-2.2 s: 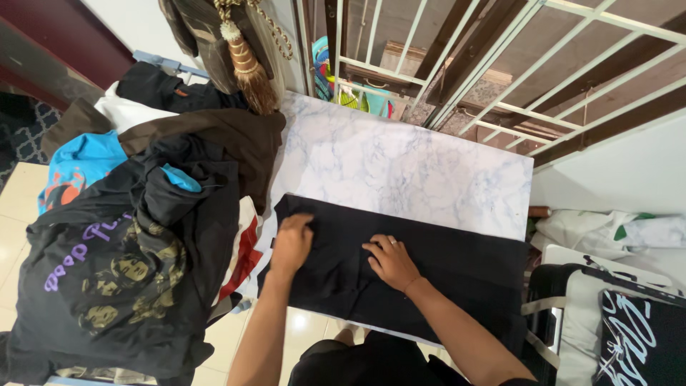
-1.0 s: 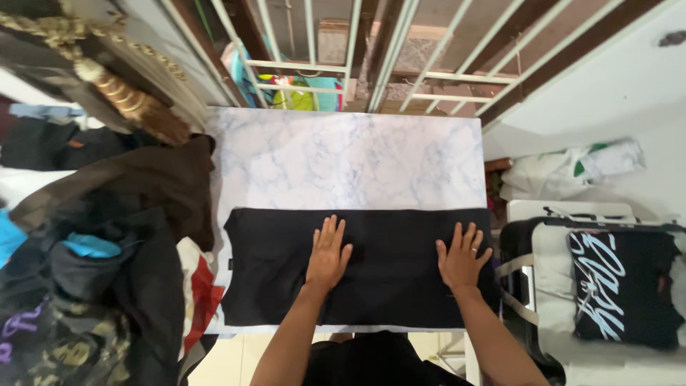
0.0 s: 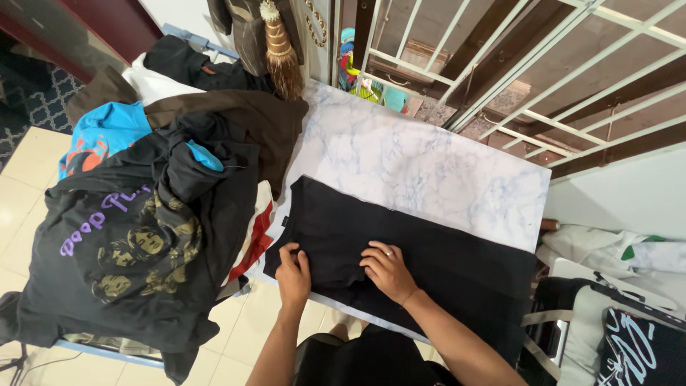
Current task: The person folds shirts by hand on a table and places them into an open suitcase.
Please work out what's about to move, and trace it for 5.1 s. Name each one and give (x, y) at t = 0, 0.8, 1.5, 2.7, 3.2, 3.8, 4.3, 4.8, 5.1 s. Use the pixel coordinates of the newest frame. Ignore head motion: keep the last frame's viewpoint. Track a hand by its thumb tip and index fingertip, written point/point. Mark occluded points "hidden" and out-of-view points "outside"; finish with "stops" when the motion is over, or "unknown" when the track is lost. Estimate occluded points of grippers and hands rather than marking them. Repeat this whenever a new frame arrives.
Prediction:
black Green Day T-shirt: (402, 270) (405, 269) (409, 264) stops
left hand: (302, 251)/(296, 248) (342, 204)/(325, 180) (389, 225)/(376, 194) (312, 270)/(298, 265) (301, 269)/(283, 260) (303, 284)/(297, 277) (305, 259)/(301, 256) (307, 254)/(297, 257) (318, 266)/(310, 272)
right hand: (366, 269)/(364, 264) (444, 264)/(468, 244) (486, 267)/(511, 256) (371, 277)/(366, 272) (369, 283)/(364, 277) (367, 285)/(362, 280) (367, 285)/(365, 278) (369, 287)/(365, 283) (370, 279)/(368, 276)

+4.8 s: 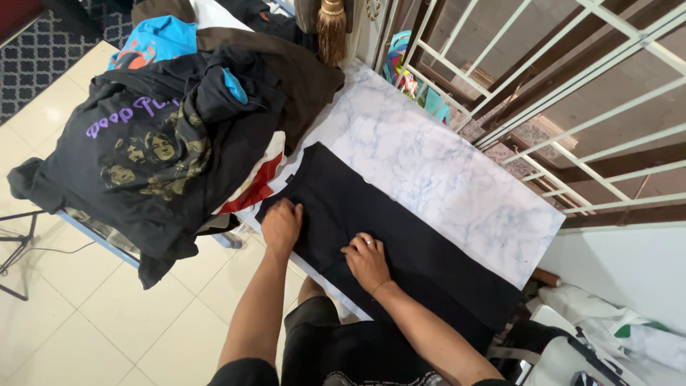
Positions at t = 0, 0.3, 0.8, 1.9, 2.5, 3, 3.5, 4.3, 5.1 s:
black Green Day T-shirt: (391, 246) (391, 247) (392, 239) (383, 236) (389, 232) (400, 210) (404, 223) (405, 230) (411, 236)
left hand: (299, 207)/(289, 207) (306, 220)/(297, 224) (322, 186)/(326, 180) (336, 153)/(331, 153) (361, 205)/(354, 179) (388, 168)/(388, 142) (384, 219)/(385, 214) (386, 222)/(389, 214) (439, 319)/(448, 314)
right hand: (347, 255)/(344, 250) (349, 247)/(349, 244) (372, 202)/(375, 198) (373, 191)/(381, 189) (410, 244)/(417, 223) (408, 243)/(428, 224) (415, 285)/(419, 283) (428, 317)/(435, 305) (476, 337)/(475, 331)

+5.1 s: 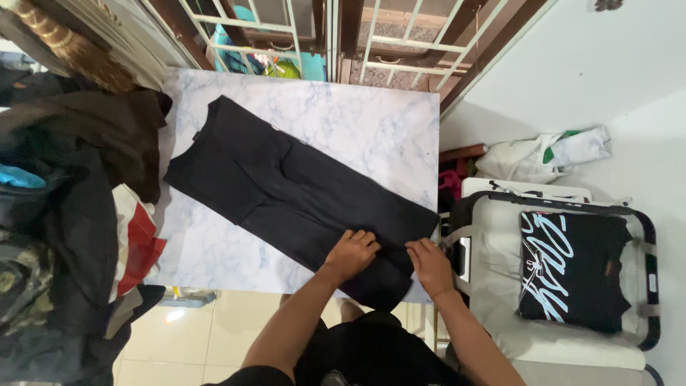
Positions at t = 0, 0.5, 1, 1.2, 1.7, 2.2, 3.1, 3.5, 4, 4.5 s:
black Green Day T-shirt: (304, 199) (311, 199) (311, 195) (314, 195) (324, 195) (312, 195) (283, 183) stops
left hand: (373, 255)/(377, 247) (373, 228)/(377, 224) (381, 218)/(381, 213) (378, 202)/(385, 183) (381, 217)/(388, 192) (395, 299)/(398, 291) (323, 237)/(315, 227) (305, 241)/(294, 233) (321, 258)/(319, 252) (338, 273)/(334, 271)
right hand: (409, 250)/(407, 245) (403, 246)/(408, 239) (404, 234)/(409, 230) (399, 218)/(402, 198) (400, 228)/(422, 201) (429, 208)/(427, 199) (364, 165)/(362, 159) (354, 167)/(358, 160) (363, 160)/(365, 155) (388, 201)/(369, 190)

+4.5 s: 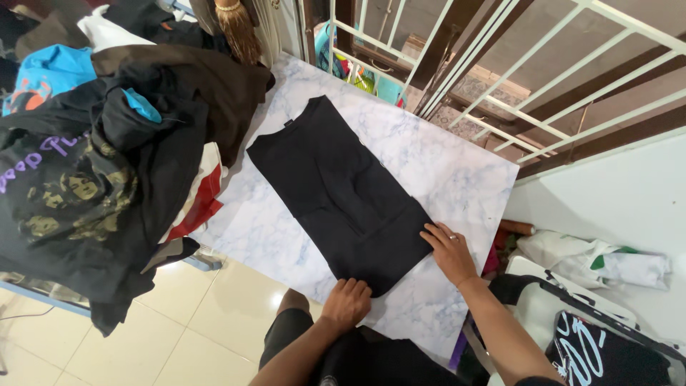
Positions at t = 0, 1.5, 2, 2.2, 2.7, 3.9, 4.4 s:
black Green Day T-shirt: (341, 195) (333, 165) (337, 153) (339, 153) (336, 142) (348, 223) (346, 223)
left hand: (367, 301)/(365, 298) (275, 167)/(276, 170) (271, 129)/(270, 135) (275, 125)/(269, 124) (281, 108)/(271, 101) (306, 229)/(294, 227) (302, 217)/(297, 224)
right hand: (438, 250)/(423, 233) (388, 134)/(392, 131) (374, 103)/(379, 105) (376, 104)/(384, 111) (373, 101)/(378, 91) (390, 223)/(400, 216) (386, 217)/(391, 219)

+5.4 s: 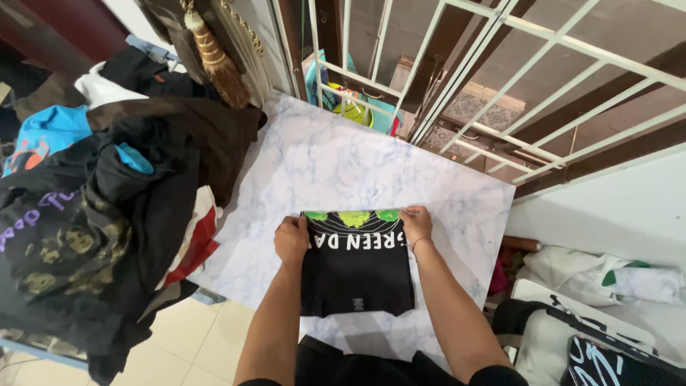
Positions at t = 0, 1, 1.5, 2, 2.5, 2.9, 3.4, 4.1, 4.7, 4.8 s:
black Green Day T-shirt: (356, 262) (355, 258) (356, 258) (361, 256) (358, 251) (357, 251) (360, 257) (355, 277) stops
left hand: (303, 217)/(298, 223) (295, 236)/(293, 242) (301, 253)/(300, 256) (344, 248)/(335, 221) (348, 247)/(340, 221) (327, 251)/(305, 228) (369, 293)/(373, 271) (337, 277)/(340, 253) (301, 255)/(296, 259) (300, 254)/(295, 257)
right hand: (399, 210)/(406, 209) (397, 239)/(403, 239) (403, 239)/(409, 236) (407, 205)/(410, 212) (356, 245)/(362, 225) (382, 244)/(402, 220) (371, 249)/(368, 227) (364, 284)/(365, 277) (399, 224)/(404, 226) (400, 224)/(406, 227)

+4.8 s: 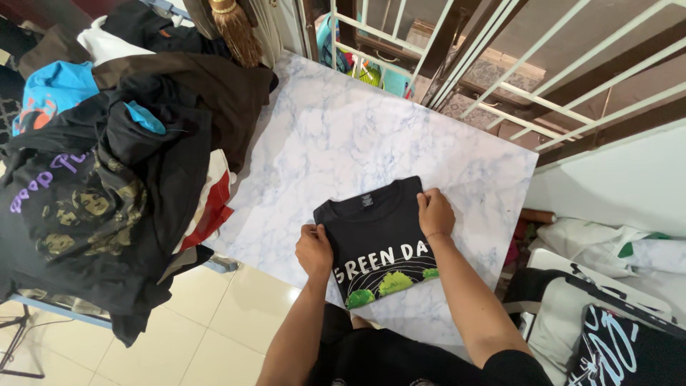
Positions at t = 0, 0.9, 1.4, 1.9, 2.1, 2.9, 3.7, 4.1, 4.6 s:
black Green Day T-shirt: (377, 242) (371, 226) (371, 223) (373, 221) (375, 218) (374, 207) (369, 226) (369, 228) (364, 233)
left hand: (320, 224)/(315, 227) (344, 215)/(331, 192) (335, 217)/(312, 197) (352, 215)/(333, 193) (350, 201)/(331, 180) (366, 238)/(355, 212) (314, 260)/(310, 260) (311, 259)/(309, 258) (308, 264)/(306, 265)
right hand: (420, 193)/(426, 196) (395, 223)/(418, 200) (400, 220)/(425, 198) (394, 213)/(413, 189) (401, 198)/(422, 176) (372, 234)/(383, 205) (426, 268)/(432, 261) (417, 271)/(419, 270) (413, 281)/(414, 276)

